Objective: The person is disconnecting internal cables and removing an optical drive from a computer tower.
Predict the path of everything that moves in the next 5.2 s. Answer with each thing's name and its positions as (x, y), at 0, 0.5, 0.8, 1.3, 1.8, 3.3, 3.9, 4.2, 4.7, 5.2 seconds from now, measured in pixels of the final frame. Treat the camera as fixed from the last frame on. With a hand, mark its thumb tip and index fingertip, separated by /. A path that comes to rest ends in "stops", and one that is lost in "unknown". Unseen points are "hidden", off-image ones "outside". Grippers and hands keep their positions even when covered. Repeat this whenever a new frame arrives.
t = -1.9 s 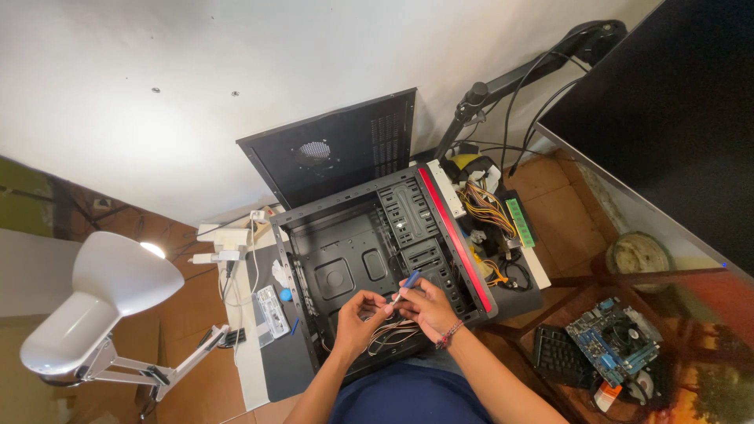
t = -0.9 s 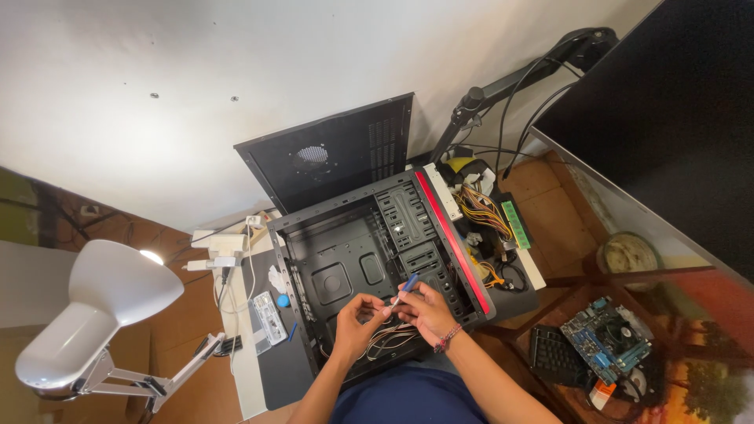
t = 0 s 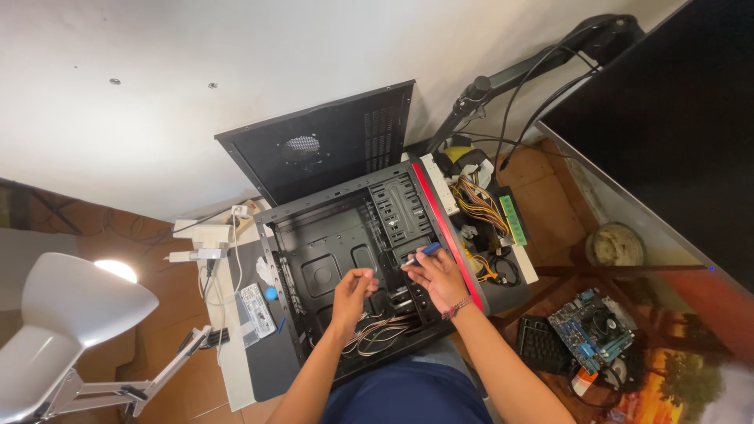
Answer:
small blue-handled screwdriver: (424, 252) (411, 213) (410, 208) (408, 210) (404, 211) (393, 213) (389, 213) (387, 211) (394, 213) (394, 215)
left hand: (368, 274)/(372, 274) (381, 223)/(379, 220) (383, 219)/(391, 219) (388, 221)/(393, 218) stops
right hand: (423, 255)/(420, 254) (406, 217)/(410, 208) (405, 212)/(407, 204) (403, 214)/(406, 205) (401, 216)/(400, 206) (397, 211)/(400, 209) (397, 215)/(393, 212) (393, 215)/(391, 207) (395, 215)/(397, 210) (397, 211)/(409, 214)

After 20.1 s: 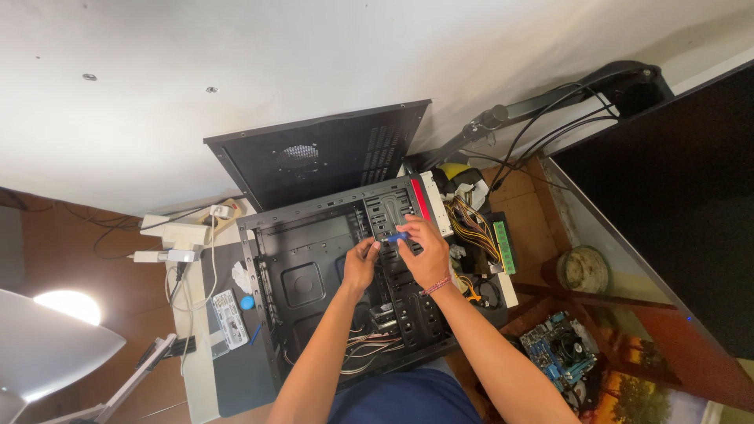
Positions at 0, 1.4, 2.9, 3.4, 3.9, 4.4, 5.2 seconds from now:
small blue-handled screwdriver: (395, 237) (397, 235) (397, 243) (388, 260) (387, 290) (406, 323) (436, 337)
left hand: (379, 243)/(383, 242) (377, 242)/(383, 240) (363, 251)/(365, 245) (367, 261)/(372, 254) (361, 290)/(365, 282) (361, 327)/(358, 310) (397, 355)/(394, 344)
right hand: (400, 239)/(404, 226) (405, 238)/(406, 230) (407, 246)/(410, 236) (397, 263)/(399, 254) (396, 291)/(400, 280) (406, 304)/(407, 291) (430, 327)/(423, 321)

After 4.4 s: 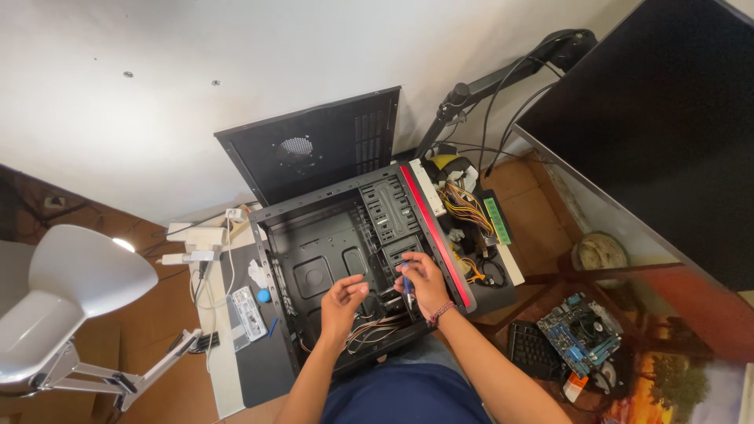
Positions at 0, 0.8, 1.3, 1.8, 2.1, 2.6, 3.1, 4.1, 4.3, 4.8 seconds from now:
small blue-handled screwdriver: (406, 286) (438, 300) (465, 303) (463, 298) (459, 298) (416, 300) (386, 305) (377, 308) stops
left hand: (365, 290)/(361, 278) (401, 314)/(398, 307) (420, 321)/(418, 309) (427, 325)/(421, 310) (422, 327)/(417, 312) (348, 349)/(348, 344) (249, 384)/(251, 379) (250, 352)/(244, 353) (248, 352)/(242, 352) (220, 366)/(235, 358)
right hand: (404, 268)/(404, 258) (431, 290)/(424, 287) (455, 294)/(447, 291) (458, 288)/(447, 289) (454, 289)/(443, 289) (411, 291)/(403, 291) (379, 293)/(373, 294) (370, 297)/(368, 295) stops

